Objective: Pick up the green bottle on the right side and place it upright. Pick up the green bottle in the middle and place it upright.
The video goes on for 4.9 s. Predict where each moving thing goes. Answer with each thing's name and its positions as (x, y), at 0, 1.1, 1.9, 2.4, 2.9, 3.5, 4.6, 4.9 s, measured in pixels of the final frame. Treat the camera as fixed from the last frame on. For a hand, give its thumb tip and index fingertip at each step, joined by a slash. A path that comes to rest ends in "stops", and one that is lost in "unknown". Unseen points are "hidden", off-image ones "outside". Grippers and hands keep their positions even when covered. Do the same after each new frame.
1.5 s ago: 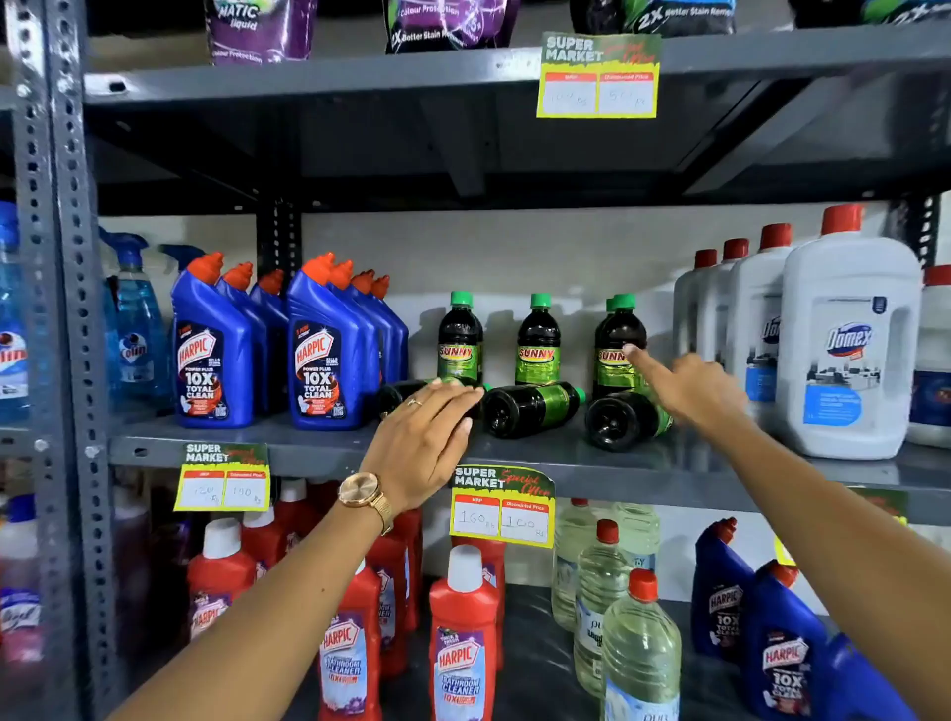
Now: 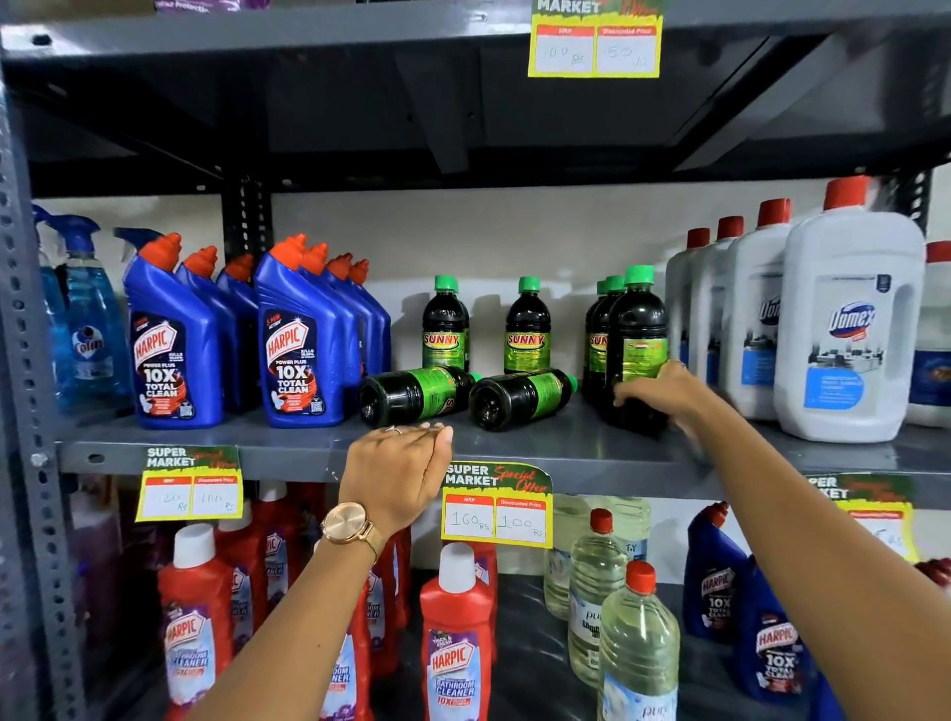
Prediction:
dark Sunny bottle with green cap and label: (520, 400) (520, 400) (520, 400) (516, 402) (537, 352) (519, 348) (529, 349) (530, 346)
right hand: (615, 400)/(624, 392) (602, 401)/(663, 381) (617, 367)/(693, 339) (503, 360)/(535, 428) (511, 357)/(545, 382) (489, 395)/(526, 384) (500, 397)/(548, 374) (496, 405)/(552, 377)

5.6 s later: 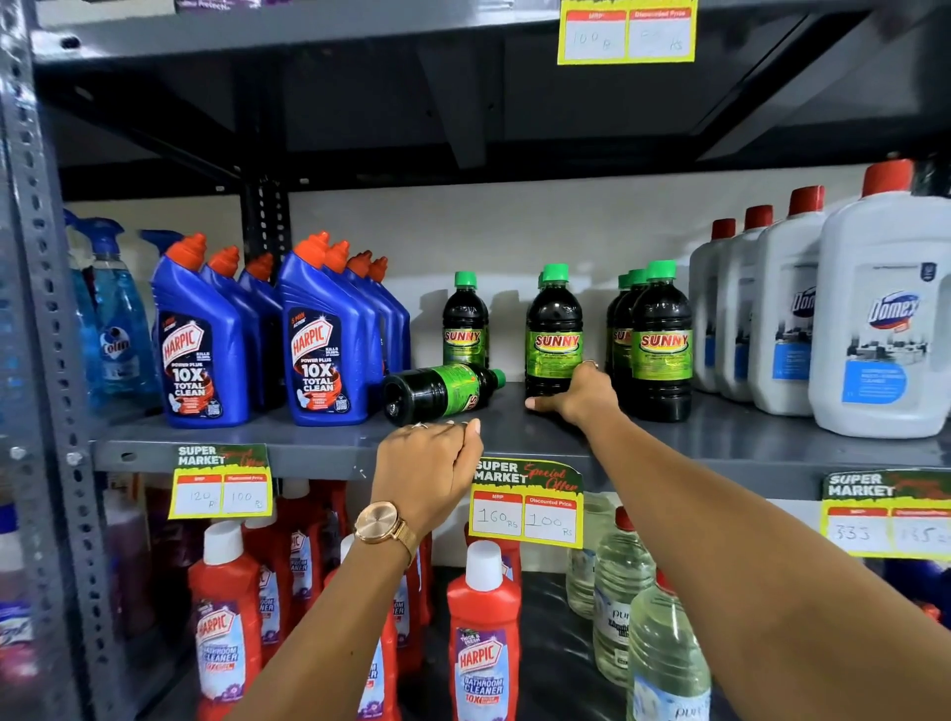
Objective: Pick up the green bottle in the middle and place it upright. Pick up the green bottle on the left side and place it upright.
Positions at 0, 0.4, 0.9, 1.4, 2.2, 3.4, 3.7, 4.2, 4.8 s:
dark Sunny bottle with green cap and label: (440, 392) (440, 392) (440, 393) (459, 361) (469, 344) (466, 342) (464, 341) stops
left hand: (470, 423)/(455, 467) (414, 422)/(405, 444) (396, 437)/(389, 439) (395, 435)/(391, 441) (391, 432)/(386, 437) (394, 436)/(390, 444) stops
right hand: (524, 405)/(576, 379) (476, 339)/(503, 385) (427, 364)/(465, 402) (450, 337)/(481, 363) (439, 383)/(474, 368) (437, 397)/(484, 368) (432, 397)/(486, 367) stops

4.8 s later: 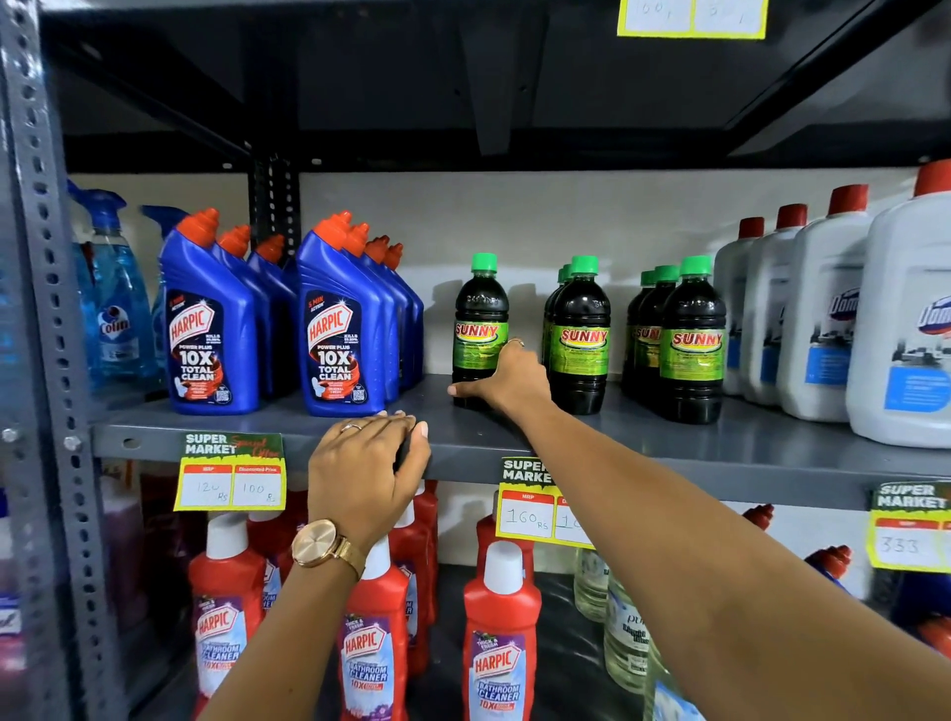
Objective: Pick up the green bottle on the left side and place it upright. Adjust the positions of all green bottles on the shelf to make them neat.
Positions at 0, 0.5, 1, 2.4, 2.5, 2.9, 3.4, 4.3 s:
left hand: (420, 429)/(411, 441) (420, 430)/(413, 442) (418, 429)/(412, 442) (527, 414)/(456, 397) (529, 412)/(460, 400) (555, 429)/(539, 447) (619, 424)/(598, 431) (616, 424)/(594, 436)
right hand: (448, 389)/(503, 356) (451, 390)/(498, 360) (454, 387)/(494, 361) (552, 400)/(581, 371) (553, 400)/(580, 372) (675, 388)/(734, 361) (660, 407)/(681, 383) (665, 407)/(680, 381)

